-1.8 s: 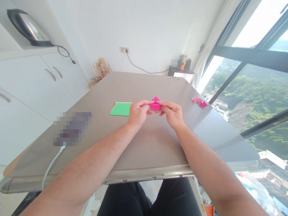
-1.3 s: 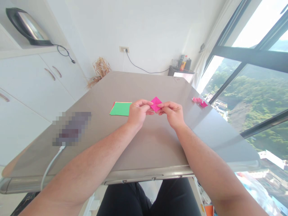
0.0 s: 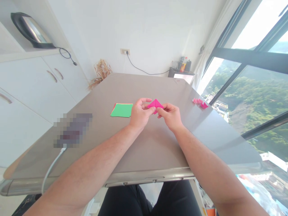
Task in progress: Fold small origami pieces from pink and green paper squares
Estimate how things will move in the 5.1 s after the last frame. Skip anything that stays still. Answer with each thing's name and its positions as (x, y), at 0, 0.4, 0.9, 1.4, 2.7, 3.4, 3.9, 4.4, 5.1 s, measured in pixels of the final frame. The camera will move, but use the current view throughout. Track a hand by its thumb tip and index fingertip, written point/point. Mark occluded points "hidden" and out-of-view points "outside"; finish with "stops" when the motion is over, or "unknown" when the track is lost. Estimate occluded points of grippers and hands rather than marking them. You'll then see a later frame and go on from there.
left hand: (156, 108)/(151, 101) (156, 106)/(154, 107) stops

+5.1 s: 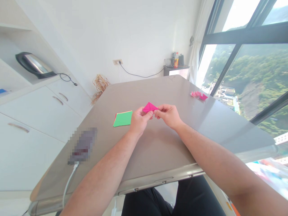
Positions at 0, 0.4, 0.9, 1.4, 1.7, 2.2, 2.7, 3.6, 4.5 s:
folded pink origami paper: (150, 107) (150, 107) (150, 108) (154, 107) (154, 107) (154, 108) (154, 109) (153, 107) (156, 112)
left hand: (153, 111)/(152, 110) (155, 111)/(152, 110) (156, 113)/(153, 110) (159, 112)/(156, 111) (160, 113)/(157, 111) (154, 109)/(152, 112) (152, 109)/(151, 112) (152, 108)/(153, 110) (153, 113)/(154, 111)
right hand: (154, 112)/(156, 114) (154, 111)/(156, 113) (155, 109)/(158, 113) (156, 110)/(159, 113) (157, 109)/(159, 112) (157, 111)/(159, 113) (156, 111)/(159, 114) (157, 108)/(160, 107) (156, 113)/(157, 114)

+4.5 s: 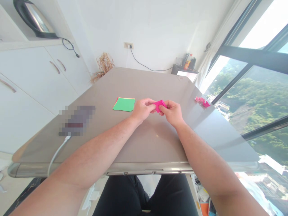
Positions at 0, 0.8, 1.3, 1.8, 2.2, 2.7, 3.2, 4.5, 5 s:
left hand: (157, 106)/(158, 105) (155, 103)/(155, 103) (155, 103)/(154, 102) (155, 103)/(155, 103) (155, 104)/(155, 103) (143, 100)/(138, 92) (123, 100)/(109, 94) (158, 105)/(156, 103) (157, 104)/(156, 103)
right hand: (159, 106)/(160, 108) (164, 109)/(158, 105) (163, 107)/(158, 102) (164, 106)/(159, 101) (164, 107)/(159, 103) (166, 107)/(161, 105) (164, 109)/(159, 107) (159, 105)/(158, 105) (158, 106)/(158, 107)

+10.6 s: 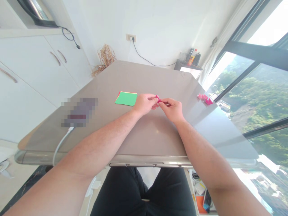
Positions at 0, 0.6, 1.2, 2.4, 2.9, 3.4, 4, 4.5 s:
folded pink origami paper: (158, 99) (159, 100) (160, 102) (159, 99) (160, 100) (161, 99) (158, 107) (159, 105)
left hand: (161, 99)/(160, 98) (162, 106)/(163, 99) (162, 103)/(162, 99) (158, 101)/(156, 101) (160, 94)/(160, 96) (160, 100)/(158, 100) (155, 111)/(159, 108) (161, 106)/(157, 108)
right hand: (160, 103)/(158, 102) (160, 102)/(160, 101) (163, 104)/(160, 100) (160, 101)/(162, 103) (163, 100)/(162, 102) (161, 101)/(162, 98) (162, 111)/(160, 111) (161, 105)/(163, 109)

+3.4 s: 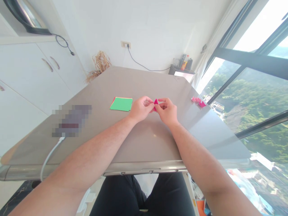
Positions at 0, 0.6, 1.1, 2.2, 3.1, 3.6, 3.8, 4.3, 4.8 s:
folded pink origami paper: (156, 104) (154, 112) (154, 110) (153, 109) (152, 109) stops
left hand: (155, 105)/(153, 104) (151, 116)/(154, 113) (156, 111)/(152, 113) (150, 108)/(151, 111) (153, 106)/(150, 109) (155, 105)/(151, 107) (154, 104)/(152, 102) (155, 104)/(154, 103) (153, 103)/(151, 103)
right hand: (156, 105)/(157, 103) (157, 115)/(155, 116) (156, 110)/(158, 113) (156, 110)/(156, 111) (153, 106)/(155, 111) (154, 105)/(156, 108) (153, 105)/(156, 108) (154, 107)/(153, 104) (154, 106)/(154, 104)

